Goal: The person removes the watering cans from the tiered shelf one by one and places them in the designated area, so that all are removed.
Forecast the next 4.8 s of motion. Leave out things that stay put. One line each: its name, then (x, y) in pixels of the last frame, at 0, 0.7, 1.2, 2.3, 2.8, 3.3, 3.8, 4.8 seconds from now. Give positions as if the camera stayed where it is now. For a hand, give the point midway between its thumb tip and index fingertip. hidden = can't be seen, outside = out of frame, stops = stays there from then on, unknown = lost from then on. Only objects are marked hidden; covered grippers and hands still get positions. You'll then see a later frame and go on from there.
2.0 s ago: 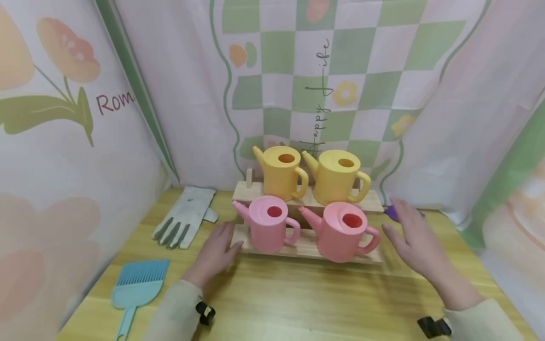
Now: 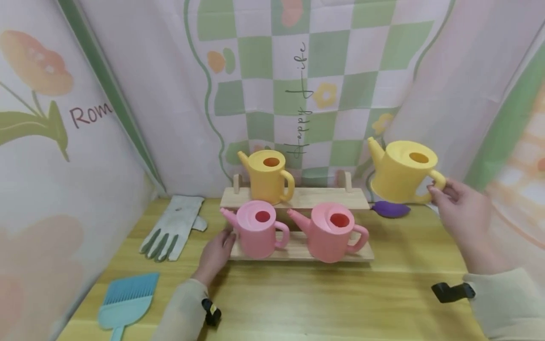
light yellow watering can: (404, 172) (385, 213) (396, 215) stops
golden yellow watering can: (267, 176) (267, 176) (267, 176) (268, 176) (284, 170) (327, 162) (381, 168) (439, 212)
right hand: (439, 185) (417, 226) (412, 212) (300, 183) (321, 175) (366, 170) (423, 177) (480, 231)

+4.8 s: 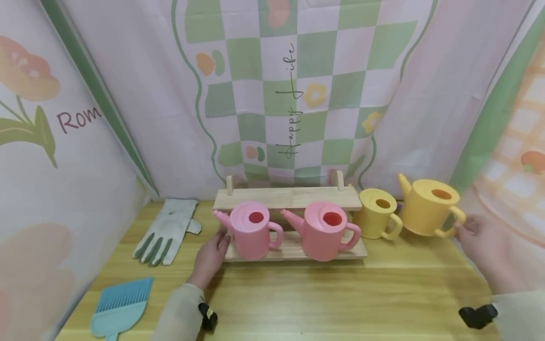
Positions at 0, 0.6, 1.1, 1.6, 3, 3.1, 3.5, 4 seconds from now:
golden yellow watering can: (428, 207) (421, 219) (423, 214) stops
coral pink watering can: (323, 230) (323, 230) (323, 230) (323, 230) (382, 236) (388, 237) (407, 243) (401, 252)
right hand: (467, 224) (456, 236) (421, 216) (365, 231) (426, 247) (433, 249) (452, 258) (447, 265)

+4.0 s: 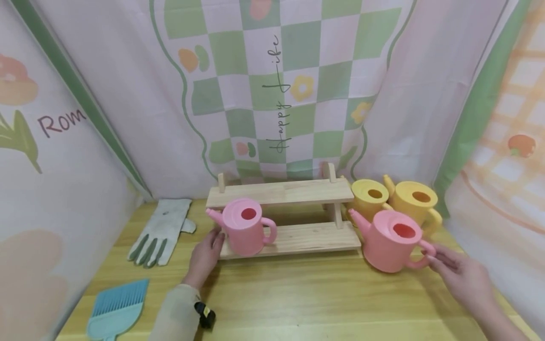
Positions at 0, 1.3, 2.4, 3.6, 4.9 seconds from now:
light pink watering can: (243, 226) (243, 226) (246, 227) (329, 218) (468, 218)
right hand: (438, 252) (347, 224) (284, 228) (377, 225) (527, 231)

